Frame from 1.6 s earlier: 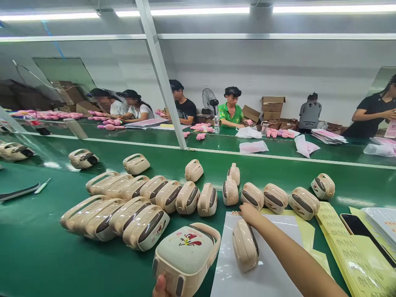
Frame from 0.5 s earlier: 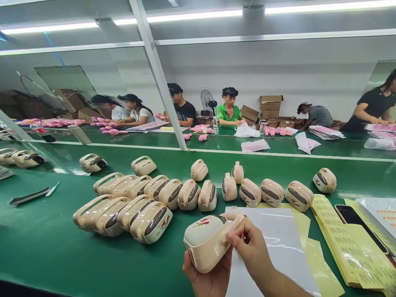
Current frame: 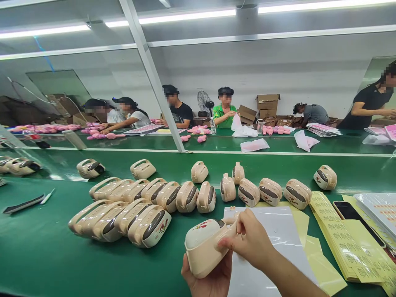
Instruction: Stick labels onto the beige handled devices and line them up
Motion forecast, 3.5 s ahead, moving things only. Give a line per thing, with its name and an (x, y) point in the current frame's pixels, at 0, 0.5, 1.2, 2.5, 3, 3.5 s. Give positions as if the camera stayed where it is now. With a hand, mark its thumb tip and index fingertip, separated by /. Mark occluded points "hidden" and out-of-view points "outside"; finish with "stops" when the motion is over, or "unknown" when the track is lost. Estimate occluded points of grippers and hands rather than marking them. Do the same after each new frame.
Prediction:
beige handled device with cartoon print: (207, 246) (227, 247) (242, 261) (239, 262) (245, 264) (243, 262)
left hand: (185, 253)/(201, 229) (223, 277)/(211, 230) (241, 289)/(239, 235) (235, 285)/(236, 241) (239, 286)/(241, 242) (239, 285)/(240, 241)
right hand: (221, 242)/(237, 235) (251, 215)/(250, 207) (251, 255)/(236, 262) (242, 270)/(233, 226) (253, 252)/(239, 228) (251, 252)/(238, 229)

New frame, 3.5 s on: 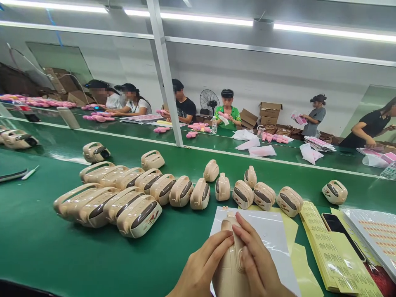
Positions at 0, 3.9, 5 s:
beige handled device with cartoon print: (231, 262) (307, 185) (307, 185)
beige handled device with cartoon print: (139, 216) (177, 245) (202, 237)
left hand: (227, 283)/(233, 239) (139, 258)/(157, 236) (181, 243)/(194, 224)
right hand: (242, 251)/(232, 227) (220, 206)/(222, 206) (218, 234)/(223, 247)

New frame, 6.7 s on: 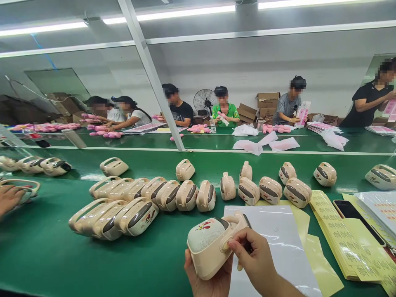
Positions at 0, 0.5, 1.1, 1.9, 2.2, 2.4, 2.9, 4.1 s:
beige handled device with cartoon print: (212, 246) (213, 245) (213, 246) (213, 246) (213, 245) (235, 260) (236, 264) (235, 265)
left hand: (191, 252)/(200, 232) (191, 252)/(200, 232) (193, 250)/(202, 231) (192, 249)/(210, 231) (203, 274)/(188, 229) (223, 295)/(218, 234) outside/(228, 241) outside/(228, 246)
right hand: (227, 240)/(230, 250) (230, 241)/(229, 252) (227, 237)/(244, 242) (229, 250)/(222, 249) (248, 229)/(245, 216) (243, 239)/(236, 225) (243, 247)/(236, 240) (240, 256)/(234, 233)

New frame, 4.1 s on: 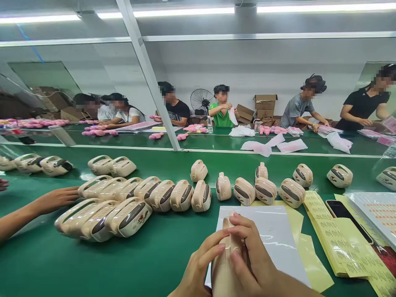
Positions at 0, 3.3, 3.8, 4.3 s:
beige handled device with cartoon print: (229, 264) hidden hidden (275, 260)
right hand: (234, 255)/(228, 232) (338, 243)/(332, 246) (351, 252)/(353, 258) (343, 250)/(343, 258)

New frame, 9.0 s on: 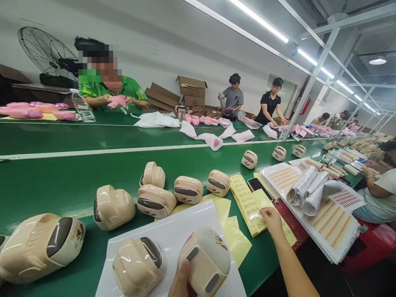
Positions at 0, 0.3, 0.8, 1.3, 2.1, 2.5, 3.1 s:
beige handled device with cartoon print: hidden (205, 261) (207, 250) (211, 248) (211, 247) (209, 248) (219, 255)
small label sticker: hidden hidden hidden (256, 213) (217, 244) (214, 245) hidden
right hand: (259, 209)/(260, 216) (258, 213)/(257, 217) (258, 212)/(257, 215) (256, 212)/(258, 215) (215, 241)/(221, 243) (217, 240)/(221, 243) (231, 225)/(231, 213)

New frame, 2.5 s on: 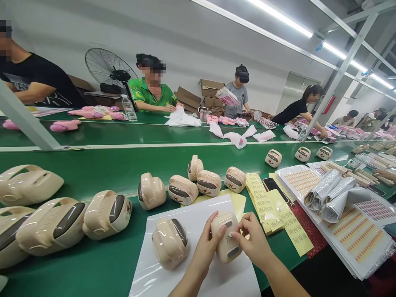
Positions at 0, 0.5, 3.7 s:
beige handled device with cartoon print: (226, 237) (236, 245) hidden
left hand: (222, 221)/(219, 212) (237, 258)/(219, 216) unknown
right hand: (234, 231)/(237, 234) (247, 219)/(246, 209) (263, 212)/(266, 214)

